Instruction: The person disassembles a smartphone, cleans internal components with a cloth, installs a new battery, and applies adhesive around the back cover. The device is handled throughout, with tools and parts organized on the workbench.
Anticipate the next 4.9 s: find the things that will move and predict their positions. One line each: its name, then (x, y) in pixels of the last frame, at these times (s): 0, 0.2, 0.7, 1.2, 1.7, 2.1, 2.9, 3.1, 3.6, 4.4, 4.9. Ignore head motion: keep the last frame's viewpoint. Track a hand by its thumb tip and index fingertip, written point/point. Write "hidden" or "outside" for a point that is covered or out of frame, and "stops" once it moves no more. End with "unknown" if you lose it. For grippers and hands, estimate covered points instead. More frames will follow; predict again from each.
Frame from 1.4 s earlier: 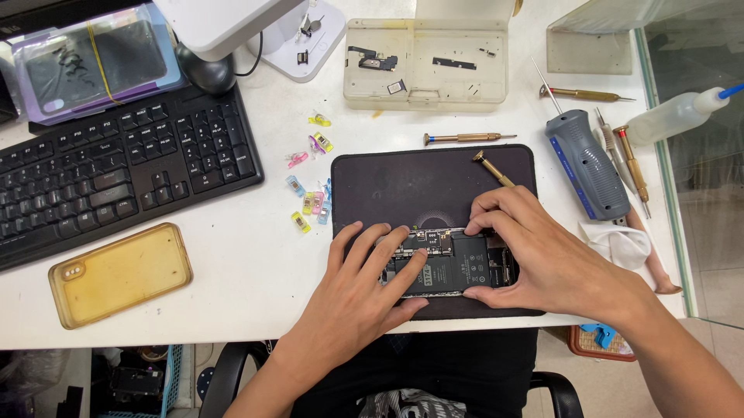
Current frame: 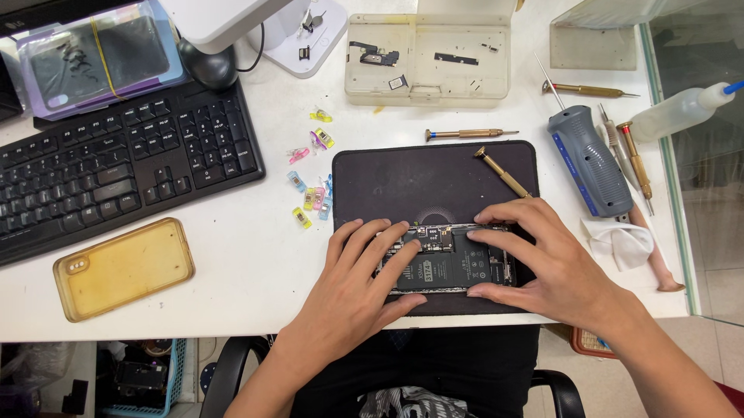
opened smartphone body with battery: (442, 258) (442, 258) (425, 263) (419, 262) (439, 259) (443, 260) (443, 270) (448, 279) (444, 288) (441, 293) (432, 269)
left hand: (423, 303)/(413, 245) (422, 304)/(410, 250) (419, 304)/(403, 244) (417, 305)/(401, 245) (413, 294)/(410, 246) (411, 292)/(415, 243) (423, 316)/(423, 235) (423, 321)/(426, 245) (409, 296)/(405, 276) (409, 299)/(409, 284) (397, 289)/(408, 275)
right hand: (474, 299)/(473, 239) (471, 300)/(468, 249) (443, 275)/(428, 251) (445, 279)/(431, 254) (476, 294)/(462, 247) (472, 282)/(453, 222) (466, 282)/(467, 231) (466, 276)/(462, 250) (471, 283)/(466, 263) (475, 284)/(466, 265) (475, 276)/(472, 255)

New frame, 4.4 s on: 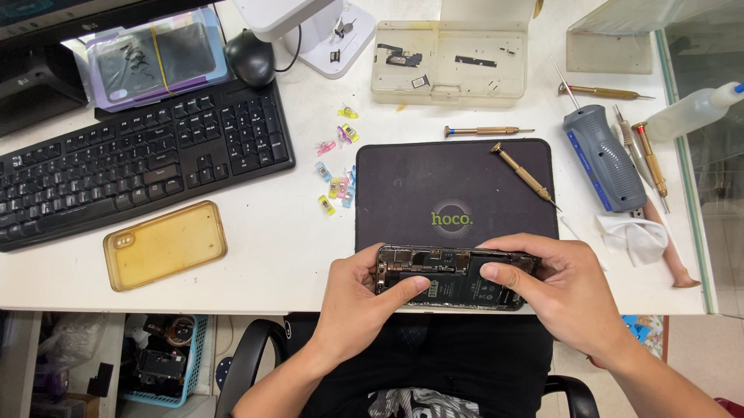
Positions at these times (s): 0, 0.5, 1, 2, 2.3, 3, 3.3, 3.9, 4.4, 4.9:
opened smartphone body with battery: (453, 278) (446, 254) (437, 270) (409, 275) (408, 280) (409, 281) (409, 282) (411, 283) (414, 273) (428, 270)
left hand: (423, 281)/(423, 268) (412, 269)/(422, 258) (408, 276)/(417, 264) (332, 299)/(429, 237) (332, 310)/(435, 241) (333, 314)/(439, 243) (332, 317)/(442, 245) (339, 314)/(444, 243) (368, 269)/(434, 228) (386, 261)/(412, 249)
right hand: (487, 271)/(479, 254) (487, 264)/(485, 245) (484, 283)/(482, 267) (424, 274)/(430, 263) (425, 275)/(433, 269) (426, 278)/(434, 271) (426, 284)/(434, 275) (428, 278)/(436, 274) (426, 327)/(461, 229) (438, 313)/(469, 236)

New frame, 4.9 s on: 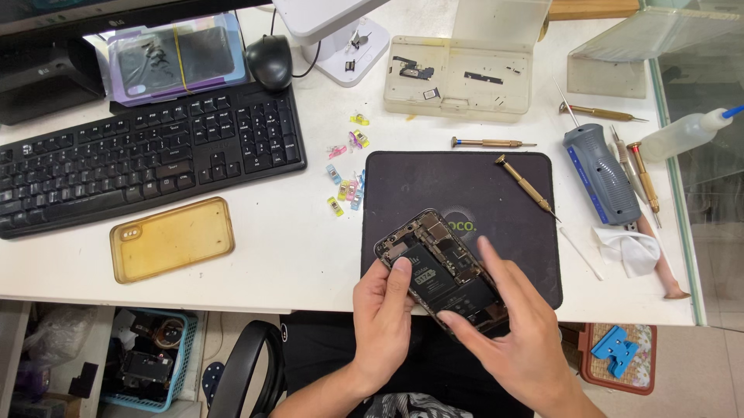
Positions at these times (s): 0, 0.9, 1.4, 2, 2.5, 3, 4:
opened smartphone body with battery: (441, 274) (439, 287) (432, 287) (435, 288) (435, 294) (436, 289) (437, 256)
left hand: (400, 263)/(426, 253) (408, 267)/(432, 254) (399, 262)/(424, 255) (407, 273)/(429, 260) (407, 277)/(430, 267) (424, 289)/(434, 269) (387, 316)/(426, 265)
right hand: (449, 317)/(482, 242) (474, 310)/(465, 303) (474, 314)/(453, 297) (479, 317)/(456, 298) (470, 330)/(455, 294) (471, 326)/(456, 296) (445, 300)/(455, 212)

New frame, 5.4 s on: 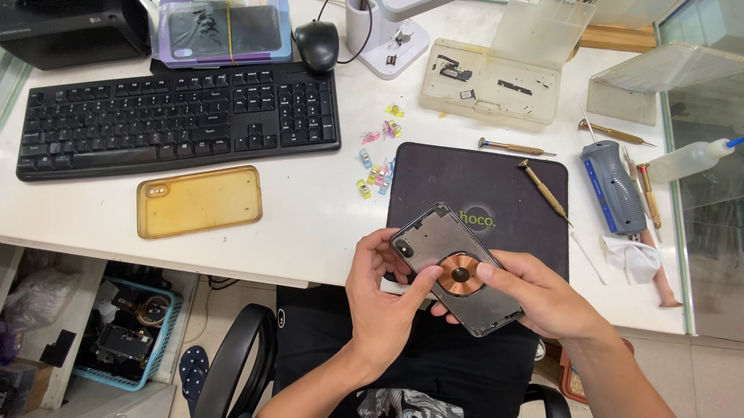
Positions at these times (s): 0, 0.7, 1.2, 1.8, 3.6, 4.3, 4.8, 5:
opened smartphone body with battery: (457, 269) (458, 269) (471, 266) (466, 233) hidden hidden (434, 232) (434, 232)
black phone screen assembly: (124, 343) (124, 343) (124, 343) (124, 343) (97, 350) (108, 343) (220, 342) (320, 367)
left hand: (438, 271)/(403, 233) (434, 271)/(405, 232) (424, 277)/(400, 231) (276, 309)/(266, 293) (110, 339)/(71, 369) (106, 319)/(122, 328) (81, 401)/(168, 388) (214, 390)/(288, 399)
right hand: (482, 264)/(446, 269) (480, 265)/(446, 271) (503, 240)/(461, 264) (480, 211)/(462, 228) unknown

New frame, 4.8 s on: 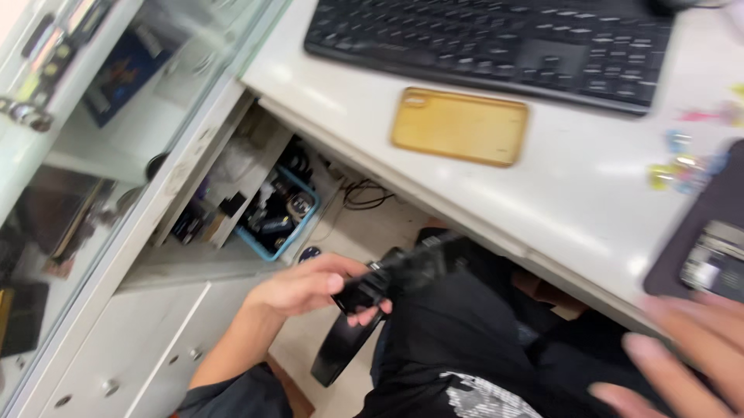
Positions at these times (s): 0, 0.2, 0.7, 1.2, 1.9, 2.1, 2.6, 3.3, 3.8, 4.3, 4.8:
opened smartphone body with battery: (718, 260) (718, 260) (718, 260) (718, 260) hidden hidden hidden outside outside outside outside
black phone screen assembly: (401, 273) (546, 370) outside outside outside outside outside outside outside outside outside
left hand: (334, 276)/(378, 299) (498, 352)/(520, 390) (719, 351)/(702, 375) (738, 346)/outside (696, 335)/outside (697, 338)/outside (698, 341)/outside (730, 363)/outside (735, 374)/outside (732, 373)/outside (730, 376)/outside
right hand: (590, 371)/(626, 324) outside/(638, 392) outside outside outside outside outside outside outside outside outside

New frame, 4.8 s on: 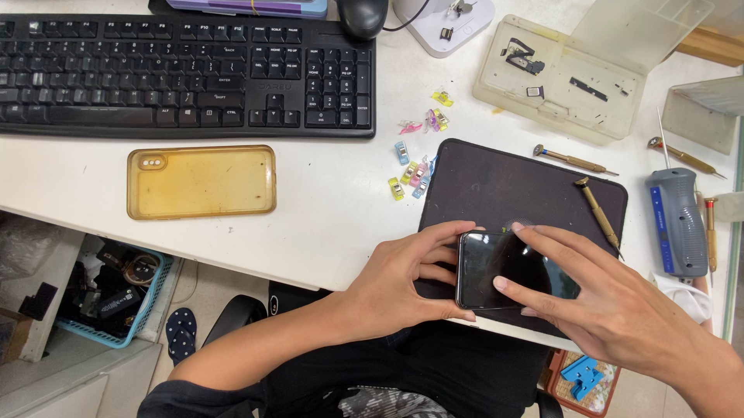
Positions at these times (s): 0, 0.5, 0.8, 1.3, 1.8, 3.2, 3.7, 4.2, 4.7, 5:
opened smartphone body with battery: (527, 272) (520, 270) (504, 271) (509, 249) (513, 266) (492, 275) (505, 276) (519, 267) (542, 292) (543, 290)
black phone screen assembly: (527, 271) (521, 269) (505, 271) (508, 267) (514, 274) (493, 280) (505, 281) (517, 281) (542, 302) (542, 303)
left hand: (470, 321)/(475, 225) (476, 300)/(464, 215) (473, 251)/(471, 235) (456, 243)/(464, 230) (473, 265)/(465, 247) (479, 278)/(455, 259) (475, 274)/(450, 254) (484, 265)/(485, 242) (516, 294)/(507, 274) (518, 300)/(509, 281)
right hand: (545, 317)/(493, 286) (528, 321)/(488, 278) (539, 308)/(474, 277) (586, 274)/(577, 253) (561, 285)/(572, 269) (551, 295)/(560, 282) (558, 318)/(574, 285) (576, 310)/(584, 292) (589, 331)/(605, 297) (585, 323)/(607, 310)

